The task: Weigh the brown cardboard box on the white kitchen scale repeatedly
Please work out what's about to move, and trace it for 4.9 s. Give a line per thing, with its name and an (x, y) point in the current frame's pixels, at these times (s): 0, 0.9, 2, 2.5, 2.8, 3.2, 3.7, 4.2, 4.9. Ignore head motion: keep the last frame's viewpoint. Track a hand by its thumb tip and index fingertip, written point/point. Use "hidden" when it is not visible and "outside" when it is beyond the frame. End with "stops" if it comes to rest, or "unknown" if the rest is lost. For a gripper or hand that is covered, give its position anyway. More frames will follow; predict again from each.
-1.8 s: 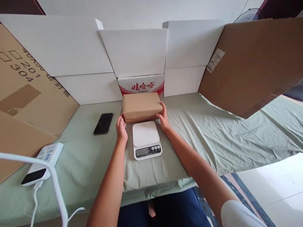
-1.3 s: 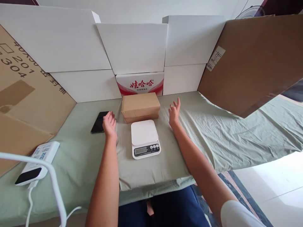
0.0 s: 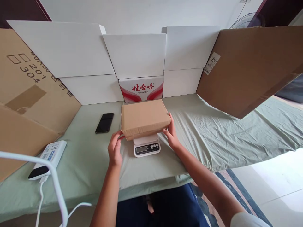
small brown cardboard box: (145, 119) (144, 123) (143, 123) (145, 107) (142, 109) (142, 109) (142, 109) (142, 109) (144, 120)
right hand: (163, 128)/(168, 113) (163, 132)/(167, 117) (163, 131)/(166, 116) (159, 112)/(163, 101) (156, 114)/(158, 104) (162, 110)/(167, 100) (159, 112)/(162, 103) (155, 115)/(158, 103) (160, 130)/(166, 114)

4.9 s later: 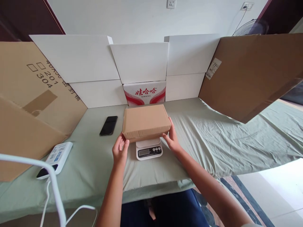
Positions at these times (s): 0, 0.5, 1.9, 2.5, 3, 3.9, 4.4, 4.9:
small brown cardboard box: (146, 123) (146, 127) (144, 115) (144, 113) (144, 113) (145, 114) (146, 125) (147, 125)
left hand: (127, 139)/(124, 131) (127, 145)/(122, 136) (122, 130)/(122, 124) (119, 120)/(121, 116) (113, 120)/(118, 116) (120, 132)/(123, 125) (120, 146)/(124, 137) (117, 146)/(121, 137)
right hand: (162, 133)/(168, 117) (163, 138)/(168, 121) (163, 125)/(167, 111) (162, 115)/(167, 106) (166, 114)/(169, 107) (162, 124)/(167, 111) (165, 135)/(169, 121) (169, 133)/(173, 119)

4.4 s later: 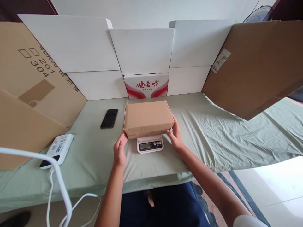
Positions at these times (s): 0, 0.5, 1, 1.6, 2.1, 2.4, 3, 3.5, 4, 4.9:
small brown cardboard box: (148, 119) (149, 120) (149, 120) (149, 120) (149, 120) (149, 119) (147, 103) (146, 106) stops
left hand: (121, 140)/(125, 130) (118, 140)/(122, 130) (110, 140)/(116, 129) (111, 140)/(116, 129) (115, 140)/(120, 129) (118, 139)/(124, 130) (120, 120)/(125, 114) (125, 114)/(129, 112) (111, 113)/(117, 109) (122, 113)/(128, 112)
right hand: (167, 130)/(171, 116) (171, 128)/(176, 114) (180, 123)/(186, 112) (179, 123)/(182, 112) (176, 123)/(177, 113) (171, 125)/(172, 114) (167, 114)/(170, 101) (160, 111)/(163, 102) (171, 107)/(178, 99) (161, 111)/(161, 102)

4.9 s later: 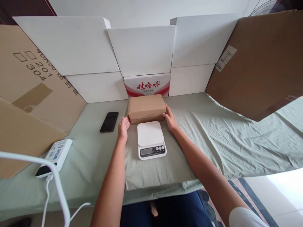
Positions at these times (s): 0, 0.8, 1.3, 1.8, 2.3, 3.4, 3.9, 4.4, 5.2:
small brown cardboard box: (147, 108) (147, 106) (150, 122) (149, 123) (150, 124) (150, 124) (150, 124) (150, 124) (148, 105)
left hand: (122, 116)/(129, 115) (120, 123)/(126, 117) (118, 148)/(125, 136) (118, 148)/(125, 136) (113, 149)/(121, 135) (116, 146)/(121, 137) (120, 146)/(124, 136) (121, 147)/(125, 136) (125, 115)/(128, 111)
right hand: (163, 114)/(163, 104) (166, 115)/(168, 102) (172, 133)/(174, 118) (171, 133)/(172, 118) (179, 129)/(184, 115) (177, 128)/(176, 117) (177, 129)/(175, 118) (175, 131)/(173, 118) (167, 110)/(168, 99)

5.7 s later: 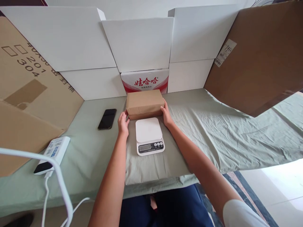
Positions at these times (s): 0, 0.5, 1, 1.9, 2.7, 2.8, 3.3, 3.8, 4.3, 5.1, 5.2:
small brown cardboard box: (145, 104) (145, 104) (145, 104) (145, 104) (145, 103) (147, 111) (148, 120) stops
left hand: (124, 112)/(127, 110) (110, 114)/(116, 110) (122, 113)/(125, 110) (122, 112)/(126, 110) (118, 122)/(122, 116) (117, 132)/(122, 123) (118, 143)/(123, 133) (120, 143)/(123, 130) (124, 143)/(127, 130) stops
right hand: (161, 106)/(162, 98) (174, 103)/(175, 97) (162, 107)/(162, 99) (162, 108)/(162, 99) (167, 115)/(168, 101) (169, 124)/(171, 108) (171, 133)/(172, 116) (172, 131)/(173, 116) stops

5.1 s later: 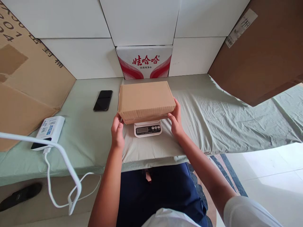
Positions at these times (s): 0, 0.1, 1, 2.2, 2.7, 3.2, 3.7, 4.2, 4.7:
small brown cardboard box: (146, 102) (146, 102) (143, 86) (146, 80) (147, 100) (146, 102) stops
left hand: (121, 123)/(123, 111) (121, 123)/(123, 111) (121, 93)/(125, 90) (122, 96)/(125, 88) (119, 125)/(123, 111) (119, 124)/(121, 111) (119, 124)/(119, 111) (117, 124)/(117, 110) (117, 124)/(119, 111)
right hand: (169, 113)/(172, 98) (169, 113)/(172, 98) (158, 91)/(161, 83) (163, 94)/(168, 81) (167, 116)/(172, 101) (167, 115)/(170, 101) (171, 113)/(173, 101) (176, 111)/(177, 98) (175, 109)/(174, 98)

